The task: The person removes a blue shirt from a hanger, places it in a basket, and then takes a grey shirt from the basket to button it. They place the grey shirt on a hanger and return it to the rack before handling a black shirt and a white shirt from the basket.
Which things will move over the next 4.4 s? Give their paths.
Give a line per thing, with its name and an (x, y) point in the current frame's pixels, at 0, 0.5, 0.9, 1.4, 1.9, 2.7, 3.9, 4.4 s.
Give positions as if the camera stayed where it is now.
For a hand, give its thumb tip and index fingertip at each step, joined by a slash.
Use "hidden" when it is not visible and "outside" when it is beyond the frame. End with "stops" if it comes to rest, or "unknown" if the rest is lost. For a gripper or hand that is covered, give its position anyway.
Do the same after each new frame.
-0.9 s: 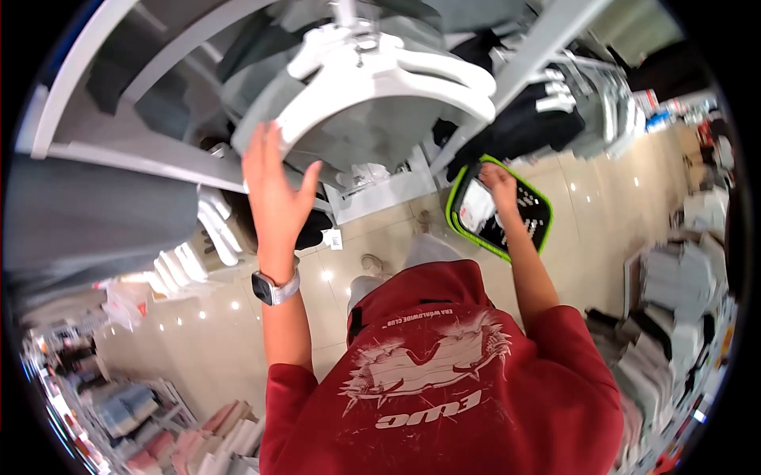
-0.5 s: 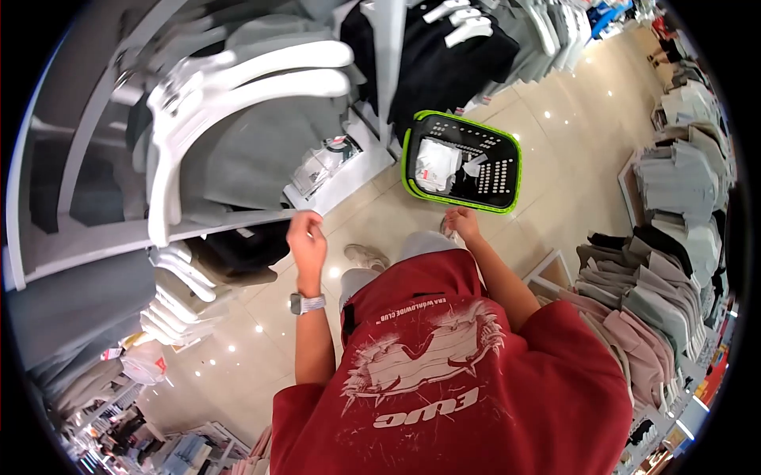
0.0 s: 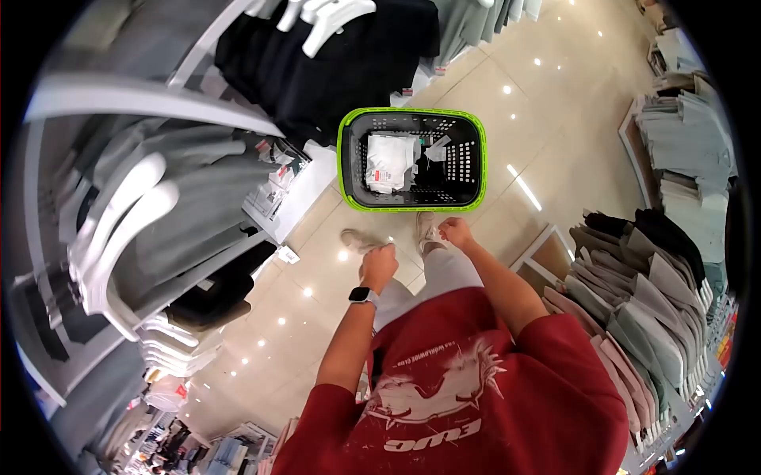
white shirt: (390, 162) (390, 162) (390, 159) (416, 165) (413, 180) (498, 97) (590, 158) (600, 92)
left hand: (391, 255)/(393, 256) (397, 187)/(395, 181) (398, 179)/(397, 174) (406, 174)/(402, 176) (407, 197)/(408, 193) (429, 60)/(418, 27) (599, 223)/(591, 205) (639, 129)/(620, 97)
right hand: (443, 226)/(440, 230) (415, 177)/(418, 173) (405, 162)/(408, 160) (407, 189)/(408, 184) (443, 170)/(435, 161) (596, 19)/(579, 31) (612, 111)/(615, 108) (638, 113)/(628, 128)

